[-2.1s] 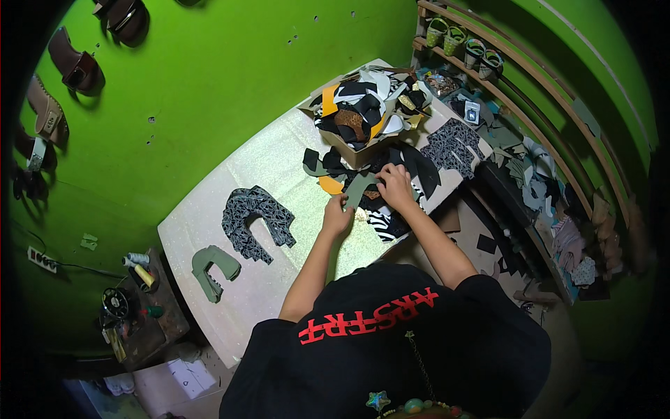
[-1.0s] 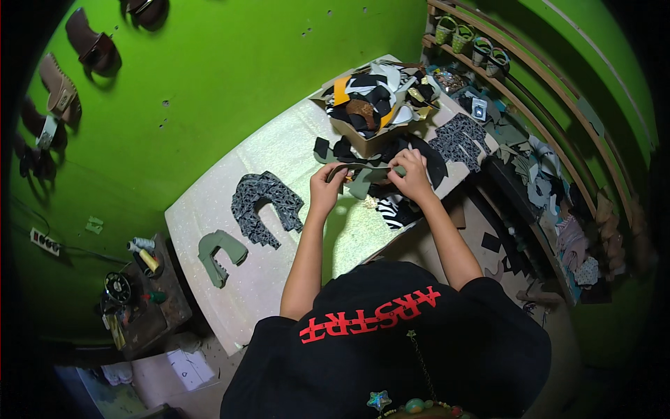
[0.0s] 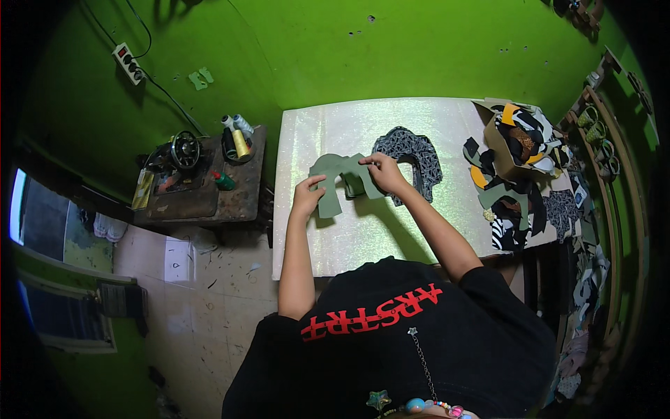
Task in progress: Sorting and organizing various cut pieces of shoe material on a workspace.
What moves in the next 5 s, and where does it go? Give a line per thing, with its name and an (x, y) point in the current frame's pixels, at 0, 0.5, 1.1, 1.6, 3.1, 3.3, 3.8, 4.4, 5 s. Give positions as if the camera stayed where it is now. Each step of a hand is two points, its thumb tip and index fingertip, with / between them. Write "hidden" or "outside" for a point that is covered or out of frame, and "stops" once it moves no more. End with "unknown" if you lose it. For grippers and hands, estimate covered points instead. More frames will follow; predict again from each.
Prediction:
green U-shaped piece: (341, 166) (329, 162) (331, 164) (336, 165) (324, 181) stops
small green half-moon piece: hidden hidden hidden hidden (487, 178) (470, 184) (409, 173) (327, 167) (330, 167)
left hand: (325, 191)/(326, 179) (315, 196)/(315, 174) (323, 198)/(314, 180) (337, 195)/(320, 175) (480, 189)/(472, 179) (466, 172)/(470, 175) (395, 181)/(391, 172) (317, 182)/(314, 178) (317, 179)/(314, 180)
right hand: (369, 168)/(362, 164) (349, 175)/(346, 163) (353, 183)/(350, 168) (357, 204)/(353, 186) (503, 189)/(500, 186) (489, 186)/(489, 188) (424, 176)/(427, 161) (342, 165)/(345, 164) (345, 168)/(349, 167)

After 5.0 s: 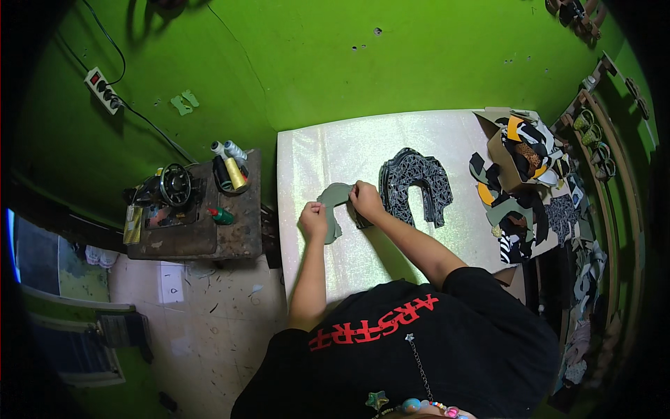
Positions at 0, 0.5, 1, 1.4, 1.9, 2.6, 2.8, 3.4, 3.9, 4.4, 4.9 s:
green U-shaped piece: (510, 207) (510, 207) (510, 207) (510, 207) (501, 206) (488, 213) (484, 217) (380, 207) (334, 194) (336, 193) (343, 191)
left hand: (323, 207)/(319, 207) (330, 214)/(329, 207) (382, 208)/(373, 192) (448, 207)/(447, 191) (487, 219)/(489, 207) (483, 228)/(480, 222) (482, 223)/(479, 217) (367, 214)/(365, 216) (320, 220)/(318, 212) (328, 223)/(319, 207) (362, 216)/(351, 202)
right hand: (351, 194)/(356, 193) (357, 207)/(356, 195) (424, 206)/(422, 200) (500, 213)/(501, 208) (517, 219)/(525, 213) (521, 209)/(522, 208) (506, 204)/(506, 202) (408, 202)/(404, 199) (357, 193)/(353, 190) (356, 207)/(353, 191) (406, 203)/(408, 189)

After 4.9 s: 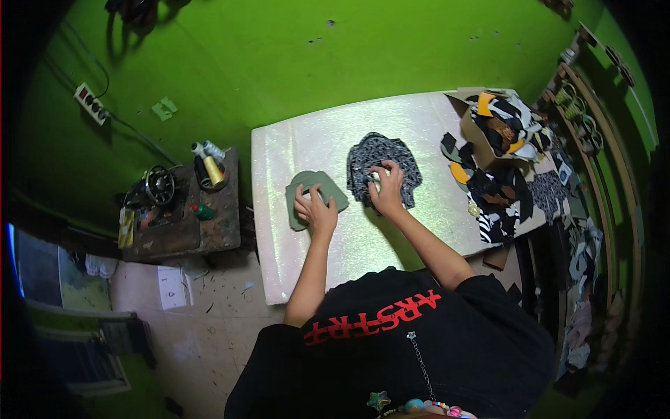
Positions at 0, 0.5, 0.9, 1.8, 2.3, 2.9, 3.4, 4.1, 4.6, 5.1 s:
green U-shaped piece: (312, 179) (299, 201) stops
small green half-moon piece: (449, 153) (449, 153) (449, 153) (442, 160) (416, 180) (330, 192) (306, 182) stops
left hand: (330, 201)/(318, 188) (413, 197)/(409, 182) (444, 197)/(440, 176) (435, 167)/(436, 164) (413, 187)/(409, 182) (317, 201)/(319, 202) (294, 196)/(292, 196) (296, 198)/(292, 202) (298, 202)/(293, 196) (355, 190)/(358, 184)
right hand: (372, 185)/(373, 171) (438, 191)/(445, 176) (445, 183)/(446, 167) (446, 183)/(444, 174) (425, 182)/(427, 177) (346, 189)/(348, 186) (320, 182)/(327, 182) (322, 182)/(331, 180) (331, 190)/(332, 186) (381, 191)/(379, 189)

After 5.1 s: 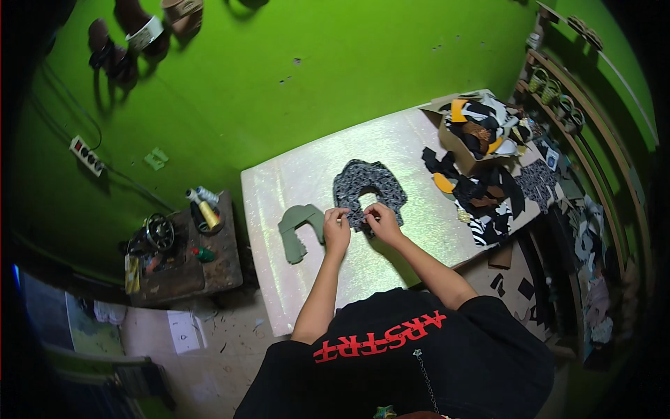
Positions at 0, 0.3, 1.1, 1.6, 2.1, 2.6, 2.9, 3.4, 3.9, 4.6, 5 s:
brown textured piece: (476, 133) (476, 133) (476, 133) (469, 134) (482, 128) (492, 147) (507, 144) (515, 153) (486, 195) stops
black curved piece: hidden hidden hidden (460, 151) (467, 156) (469, 167) (467, 162) (456, 171) (439, 192) (475, 197) (469, 222)
left hand: (343, 218)/(346, 212) (394, 204)/(400, 202) (456, 206)/(456, 197) (453, 203)/(453, 196) (466, 163)/(457, 154) (471, 173)/(463, 160) (466, 172)/(459, 163) (455, 165)/(454, 162) (445, 158)/(459, 169) (484, 180)/(478, 169) (463, 199)/(451, 191)
right hand: (369, 215)/(367, 214) (419, 201)/(417, 200) (486, 175)/(486, 171) (470, 152)/(476, 146) (485, 145)/(482, 151) (492, 155)/(486, 158) (508, 153)/(504, 150) (518, 160)/(514, 159) (487, 181)/(486, 170) (494, 186)/(499, 181) (489, 212)/(493, 202)

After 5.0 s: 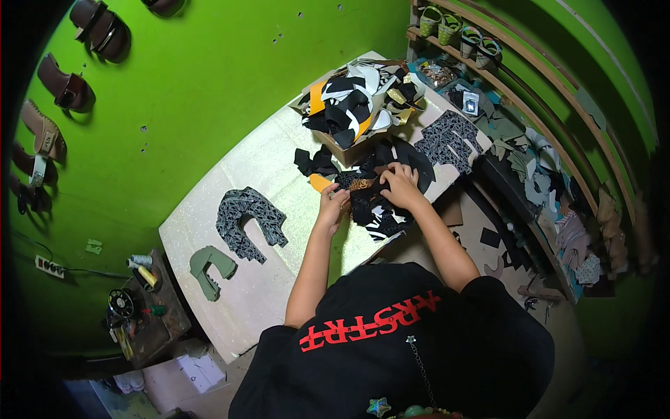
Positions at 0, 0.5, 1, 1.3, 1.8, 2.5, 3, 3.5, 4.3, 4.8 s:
black curved piece: hidden (347, 136) (337, 116) (342, 135) (376, 162) (376, 162) (376, 162) (376, 162) (373, 168) (380, 158)
white half-moon piece: hidden hidden hidden (358, 110) (358, 110) (354, 118) (352, 123) (315, 155) (312, 188) (312, 188)
gray pointed piece: hidden hidden hidden hidden hidden (361, 126) (364, 107) hidden hidden hidden
left hand: (347, 193)/(336, 185) (354, 203)/(342, 195) (330, 160)/(323, 159) (347, 140)/(344, 139) (361, 189)/(350, 194) (348, 141)/(334, 118) (344, 142)/(337, 141) (306, 164)/(306, 168) (363, 195)/(347, 191) (392, 187)/(389, 170)
right hand: (385, 196)/(386, 184) (363, 160)/(362, 146) (344, 118)/(345, 101) (364, 134)/(355, 134) (378, 124)/(380, 123) (366, 127)/(362, 124) (372, 108)/(376, 108) (385, 109)/(382, 108) (398, 190)/(404, 183) (393, 189)/(398, 182)

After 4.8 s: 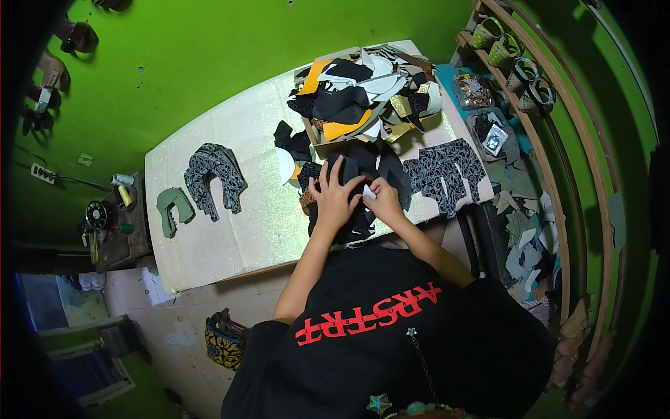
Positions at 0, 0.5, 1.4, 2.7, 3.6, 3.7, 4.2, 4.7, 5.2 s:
white half-moon piece: (285, 166) (285, 166) (285, 166) (285, 166) (285, 166) (285, 166) (283, 166) (241, 217) (221, 247)
white U-shaped piece: (368, 193) (376, 181) (406, 153) (389, 183) (371, 194) (375, 190) (384, 206) (250, 218) (230, 231)
white piece with beige backing: hidden hidden (332, 124) (294, 143) stops
left hand: (358, 198)/(361, 181) (360, 183)/(357, 166) (320, 125)/(316, 121) (326, 210)/(306, 194) (297, 196)/(287, 185) (285, 180)/(273, 177) (284, 173)/(277, 178) (248, 224)/(245, 217) (234, 246)/(235, 245)
right hand: (363, 198)/(372, 193) (387, 176)/(388, 176) (407, 136)/(395, 123) (378, 160)/(374, 158) (357, 196)/(357, 188) (362, 194)/(366, 184) (375, 209)/(385, 207) (258, 221)/(254, 203) (226, 241)/(223, 233)

